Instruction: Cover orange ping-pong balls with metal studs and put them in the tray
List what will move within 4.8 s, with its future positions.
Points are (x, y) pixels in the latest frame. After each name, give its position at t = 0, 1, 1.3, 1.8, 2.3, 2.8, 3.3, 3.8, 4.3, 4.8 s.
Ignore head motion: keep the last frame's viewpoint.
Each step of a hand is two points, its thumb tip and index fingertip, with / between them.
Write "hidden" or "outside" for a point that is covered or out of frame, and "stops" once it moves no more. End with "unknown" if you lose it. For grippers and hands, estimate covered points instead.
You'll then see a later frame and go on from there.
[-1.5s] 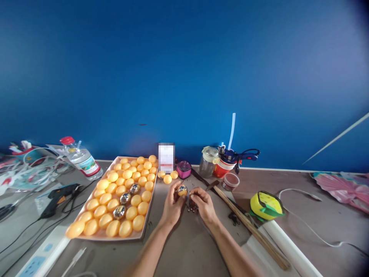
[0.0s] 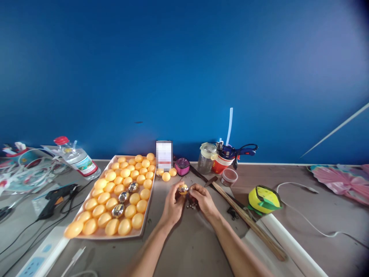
right hand: (189, 190)/(190, 194) (189, 196)/(188, 200) (192, 189)/(190, 193) (190, 192)/(188, 194) (186, 198)/(185, 200) (193, 191)/(189, 189) (192, 186)/(192, 187) (189, 189)/(190, 190) (188, 190)/(189, 190) (187, 191)/(187, 192)

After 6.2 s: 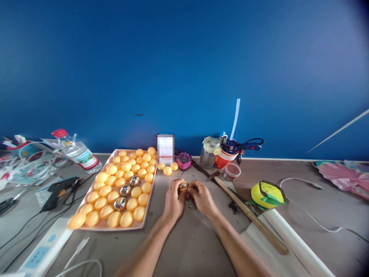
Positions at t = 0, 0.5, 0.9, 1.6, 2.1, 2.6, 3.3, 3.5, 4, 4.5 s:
orange ping-pong ball partly covered with metal studs: (183, 187) (184, 188) (182, 183) (177, 181) stops
left hand: (183, 190)/(184, 181) (183, 191)/(185, 183) (184, 188)/(181, 179) (180, 183)/(175, 175) (181, 183)/(175, 176) (181, 183)/(176, 176) (181, 183)/(177, 176) stops
right hand: (189, 189)/(189, 190) (189, 188)/(190, 190) (189, 184)/(190, 188) (185, 198)/(184, 193) (182, 201)/(183, 200) (184, 206)/(185, 202) (190, 211)/(185, 205) (190, 206)/(185, 203) (190, 194)/(190, 197) (192, 187)/(194, 189)

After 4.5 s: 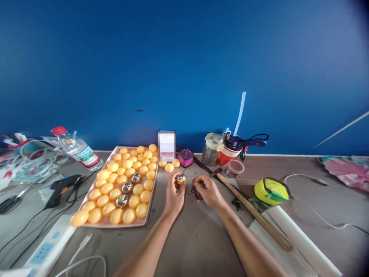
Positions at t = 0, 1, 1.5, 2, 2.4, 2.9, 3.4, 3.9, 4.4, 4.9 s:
orange ping-pong ball partly covered with metal studs: (181, 178) (187, 181) (187, 182) (188, 184) (187, 184) (188, 185) (186, 181) stops
left hand: (185, 181)/(181, 174) (191, 186)/(187, 175) (190, 187)/(188, 177) (190, 188)/(189, 178) (190, 188)/(188, 179) (190, 189)/(190, 180) (189, 184)/(185, 175) stops
right hand: (194, 183)/(196, 185) (192, 183)/(193, 184) (192, 183)/(193, 185) (193, 186)/(194, 186) (192, 186)/(195, 187) (192, 185)/(195, 188) (199, 177)/(199, 180) (207, 173)/(205, 176) (201, 184)/(199, 184) (202, 187)/(200, 189)

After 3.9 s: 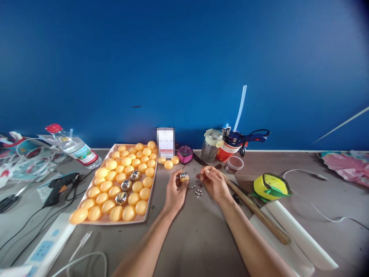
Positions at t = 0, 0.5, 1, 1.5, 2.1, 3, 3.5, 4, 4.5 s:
right hand: (206, 170)/(204, 173) (200, 181)/(198, 181) (201, 184)/(199, 185) (196, 175)/(198, 177) (192, 179)/(193, 180) (192, 180)/(194, 182) stops

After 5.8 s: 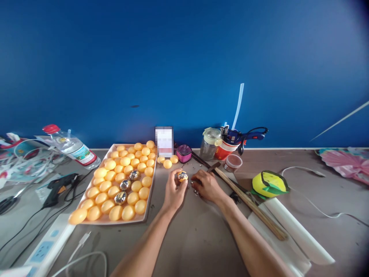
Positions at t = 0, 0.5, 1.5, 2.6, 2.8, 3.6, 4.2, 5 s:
left hand: (186, 180)/(182, 171) (187, 180)/(187, 171) (187, 179)/(185, 171) (189, 181)/(187, 174) (189, 182)/(187, 174) (189, 183)/(188, 175) (189, 185)/(188, 177) (188, 180)/(186, 172)
right hand: (194, 183)/(192, 181) (195, 181)/(193, 183) (192, 176)/(193, 176) (191, 179)/(192, 180) (192, 180)/(193, 180) (192, 180)/(194, 183) (192, 182)/(194, 182) (194, 175)/(196, 178)

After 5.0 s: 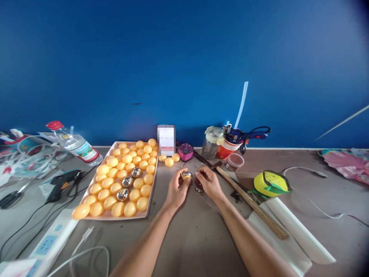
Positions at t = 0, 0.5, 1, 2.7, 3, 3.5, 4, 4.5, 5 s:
orange ping-pong ball partly covered with metal studs: (186, 176) (185, 175) (185, 177) (188, 183) (188, 183) (183, 181) (176, 202) (179, 222) (176, 225)
hammer with long wooden handle: (243, 196) (243, 196) (243, 196) (243, 196) (243, 196) (243, 196) (242, 193) (237, 245) (222, 259)
left hand: (190, 178)/(187, 171) (188, 178)/(184, 168) (188, 179)/(185, 169) (188, 184)/(191, 179) (189, 183)/(192, 175) (186, 183)/(186, 174) (179, 204)/(177, 190) (180, 227)/(182, 214) (176, 230)/(181, 218)
right hand: (196, 173)/(197, 176) (204, 171)/(202, 172) (205, 173)/(203, 168) (204, 176)/(206, 169) (205, 176)/(205, 169) (207, 177)/(206, 167) (219, 179)/(213, 172) (222, 234)/(214, 229) (199, 260)/(193, 233)

